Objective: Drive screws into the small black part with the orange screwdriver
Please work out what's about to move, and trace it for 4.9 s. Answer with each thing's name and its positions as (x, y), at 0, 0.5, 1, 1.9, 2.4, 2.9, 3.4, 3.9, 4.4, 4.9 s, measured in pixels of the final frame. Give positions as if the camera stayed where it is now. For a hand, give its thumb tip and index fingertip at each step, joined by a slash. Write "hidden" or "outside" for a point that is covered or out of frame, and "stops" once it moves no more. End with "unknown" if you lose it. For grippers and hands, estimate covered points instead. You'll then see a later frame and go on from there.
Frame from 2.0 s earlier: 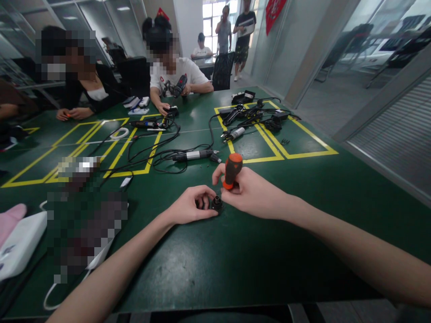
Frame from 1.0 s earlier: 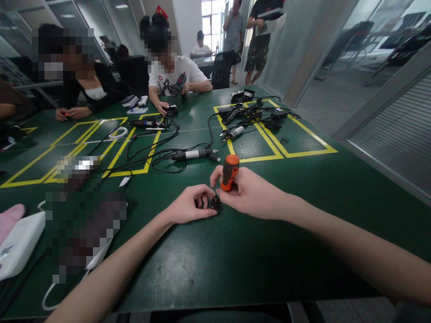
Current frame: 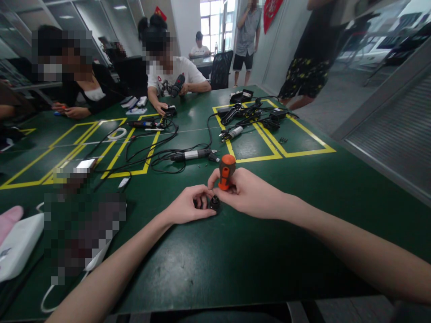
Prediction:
orange and black screwdriver: (226, 173) (229, 176) (228, 174) (229, 172) (223, 171) (235, 178) (237, 179) (231, 173) (228, 175) (227, 173)
left hand: (217, 214)/(212, 204) (217, 214)/(214, 203) (217, 214)/(213, 203) (218, 216)/(209, 206) (217, 215)/(203, 208) (217, 216)/(206, 209) (215, 215)/(214, 205) (217, 215)/(211, 207) (216, 215)/(207, 210) (210, 214)/(218, 202)

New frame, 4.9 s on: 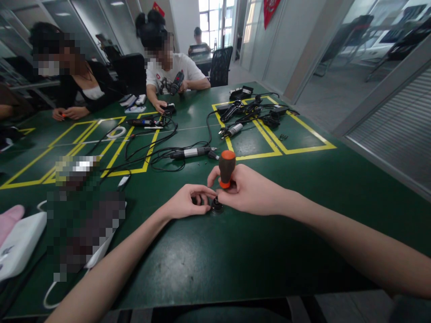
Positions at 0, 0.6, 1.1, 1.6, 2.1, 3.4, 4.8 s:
orange and black screwdriver: (226, 170) (234, 174) (235, 177) (230, 174) (230, 173) (229, 173) (226, 170)
left hand: (210, 211)/(218, 199) (213, 213)/(214, 205) (216, 216)/(215, 205) (217, 215)/(216, 203) (214, 202)/(217, 201) (215, 202)/(216, 201) (210, 200)/(216, 188)
right hand: (219, 195)/(210, 193) (220, 194)/(213, 192) (220, 196)/(214, 194) (221, 198)/(212, 193) (223, 200)/(212, 195) (226, 200)/(218, 185) (223, 196)/(206, 177)

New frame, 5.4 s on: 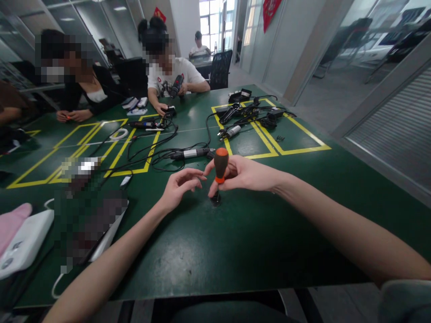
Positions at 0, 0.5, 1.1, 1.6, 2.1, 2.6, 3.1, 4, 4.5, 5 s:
orange and black screwdriver: (220, 167) (217, 171) (220, 169) (218, 175) (221, 179) (216, 174) (212, 174) (204, 168) (201, 179) (200, 178)
left hand: (200, 182)/(203, 176) (230, 156)/(242, 147) (240, 173)/(233, 171) (245, 164)/(214, 166) (226, 185)/(240, 178) (237, 178)/(237, 176) (219, 190)/(223, 152) (213, 191)/(202, 162) (221, 197)/(206, 197) (223, 198)/(212, 193)
right hand: (216, 193)/(202, 179) (214, 193)/(200, 178) (225, 193)/(209, 180) (217, 203)/(210, 192) (218, 203)/(214, 195) (214, 209)/(212, 197) (211, 211)/(213, 200) (212, 214)/(214, 202) (214, 212)/(215, 202) (219, 210)/(216, 203)

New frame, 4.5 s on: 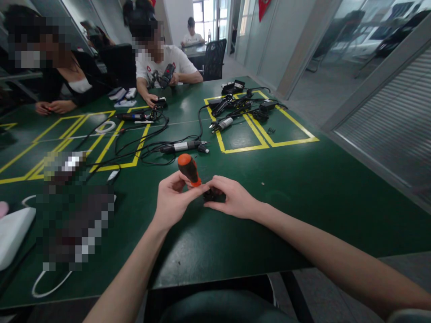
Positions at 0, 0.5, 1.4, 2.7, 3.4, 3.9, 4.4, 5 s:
orange and black screwdriver: (190, 171) (189, 169) (194, 173) (197, 163) (200, 163) (191, 165) (194, 171) (196, 169)
left hand: (211, 189)/(196, 189) (212, 189)/(201, 185) (214, 191)/(206, 189) (209, 187)/(204, 188) (210, 187)/(208, 189) (208, 186)/(205, 184) (215, 195)/(199, 187) (213, 194)/(203, 189)

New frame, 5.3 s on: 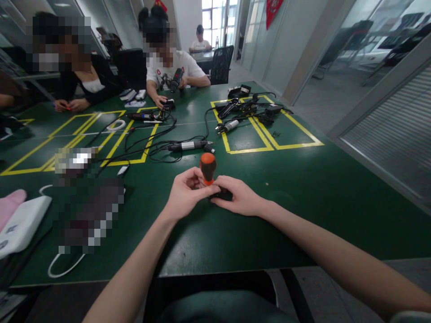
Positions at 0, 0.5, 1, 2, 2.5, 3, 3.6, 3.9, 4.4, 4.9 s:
orange and black screwdriver: (208, 170) (205, 159) (198, 165) (206, 161) (208, 161) (207, 161) (207, 162) (202, 164) (209, 167) (203, 167)
left hand: (226, 193)/(208, 185) (215, 184)/(217, 185) (220, 187)/(209, 180) (216, 185)/(208, 182) (216, 184)/(213, 185) (214, 181)/(213, 183) (216, 184)/(213, 184) (218, 187)/(205, 181) (220, 188)/(207, 182) (214, 187)/(211, 186)

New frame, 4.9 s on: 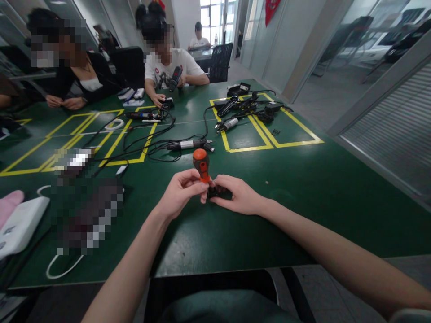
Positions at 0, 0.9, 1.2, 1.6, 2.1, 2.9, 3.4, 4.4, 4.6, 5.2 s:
left hand: (212, 187)/(210, 185) (216, 187)/(203, 181) (217, 191)/(203, 181) (213, 184)/(211, 182) (213, 186)/(204, 179) (216, 191)/(207, 182) (212, 186)/(211, 183) (218, 187)/(206, 181) (219, 183)/(209, 181) (222, 184)/(207, 183)
right hand: (212, 199)/(211, 194) (210, 200)/(211, 193) (210, 199)/(211, 193) (211, 199)/(212, 194) (210, 200)/(210, 193) (210, 199)/(210, 193) (211, 200)/(211, 193) (211, 199)/(211, 193) (213, 198)/(211, 194) (215, 196)/(206, 184)

